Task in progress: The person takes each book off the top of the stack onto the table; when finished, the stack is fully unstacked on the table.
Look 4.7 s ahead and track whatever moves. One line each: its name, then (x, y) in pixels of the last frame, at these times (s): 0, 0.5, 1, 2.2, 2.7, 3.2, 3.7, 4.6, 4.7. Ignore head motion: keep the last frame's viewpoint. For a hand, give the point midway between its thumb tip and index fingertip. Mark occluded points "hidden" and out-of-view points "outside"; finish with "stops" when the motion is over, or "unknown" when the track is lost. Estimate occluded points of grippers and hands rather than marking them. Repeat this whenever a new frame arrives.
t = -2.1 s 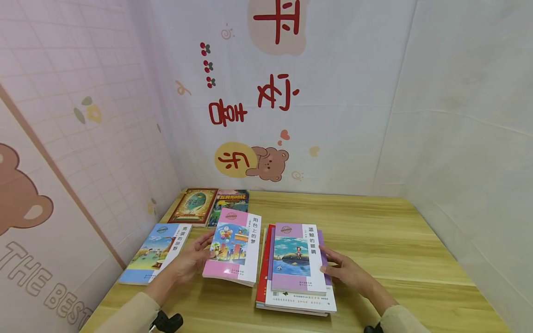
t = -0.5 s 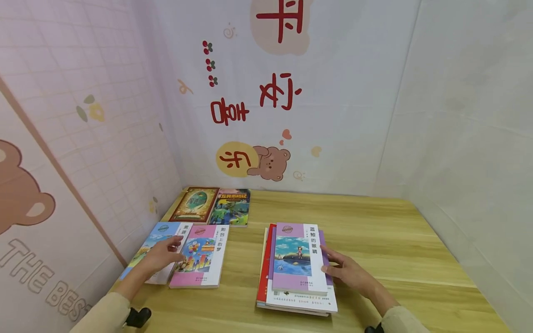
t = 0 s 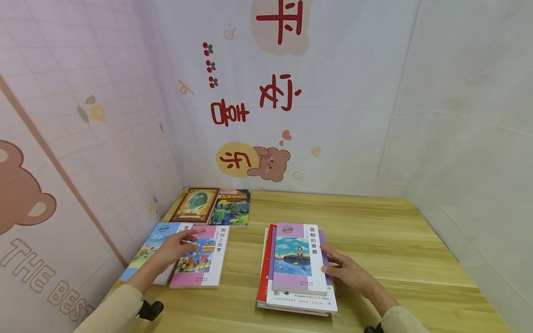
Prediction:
lilac book with whale and sea cover: (299, 258) (299, 258) (299, 258) (293, 256) (294, 256) (293, 256) (294, 256) (292, 249) (290, 244)
left hand: (196, 241) (227, 239) (266, 249) (271, 258) (269, 266) (269, 266) (270, 265) (267, 254) (266, 250)

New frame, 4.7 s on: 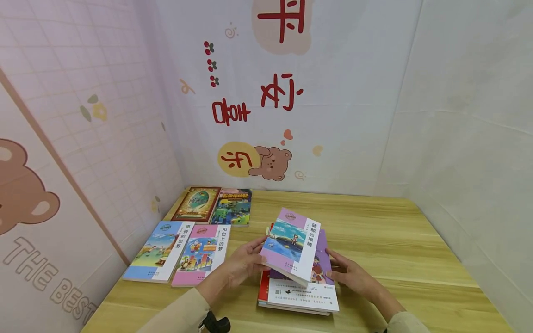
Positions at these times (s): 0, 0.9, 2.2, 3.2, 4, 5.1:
lilac book with whale and sea cover: (291, 244) (274, 193) (272, 203) stops
purple book with cartoon children: (307, 287) (307, 287) (307, 287) (307, 287) (307, 287) (300, 268)
left hand: (267, 249) (257, 202) (257, 208) (260, 203) (266, 242) (268, 266)

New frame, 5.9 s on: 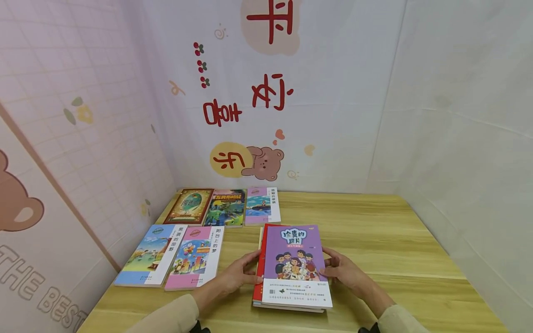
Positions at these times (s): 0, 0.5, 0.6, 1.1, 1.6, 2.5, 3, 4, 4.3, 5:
purple book with cartoon children: (295, 264) (295, 263) (296, 263) (295, 262) (297, 260) (305, 254) (317, 233) (339, 205) (338, 204) (337, 209)
right hand: (320, 260) (318, 263) (319, 265) (320, 269) (323, 264) (331, 261) (345, 240) (365, 212) (364, 213) (362, 215)

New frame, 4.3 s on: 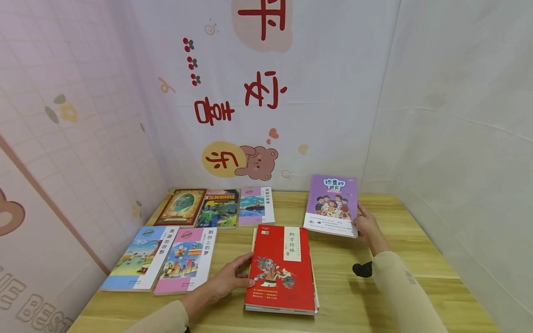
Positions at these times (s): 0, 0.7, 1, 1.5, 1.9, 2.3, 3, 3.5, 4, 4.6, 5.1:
purple book with cartoon children: (332, 204) (331, 209) (330, 211) (327, 212) stops
red book with white title strip: (281, 267) (281, 267) (281, 267) (281, 267) (281, 267) (281, 267) (284, 266) (289, 266) stops
right hand: (358, 213) (356, 215) (357, 214) (356, 210) (340, 218) (322, 241) (312, 268) (313, 274) (315, 282) (318, 288) (323, 287)

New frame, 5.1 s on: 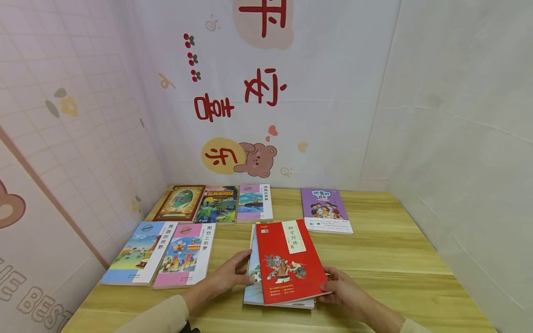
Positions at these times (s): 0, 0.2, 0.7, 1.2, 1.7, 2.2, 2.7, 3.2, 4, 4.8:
red book with white title strip: (290, 261) (290, 261) (291, 262) (292, 260) (304, 235) (334, 203) (358, 191) (374, 200) (378, 212) (373, 209)
right hand: (320, 281) (319, 280) (321, 279) (320, 277) (333, 252) (359, 219) (380, 208) (395, 215) (406, 222) (403, 219)

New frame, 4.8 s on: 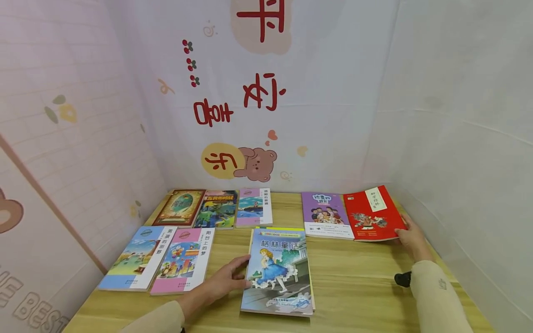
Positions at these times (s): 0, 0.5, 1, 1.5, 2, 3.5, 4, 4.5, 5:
fairy tale book with girl in blue dress: (277, 269) (277, 269) (277, 269) (277, 269) (277, 269) (284, 270) (285, 268) (287, 267) (301, 257)

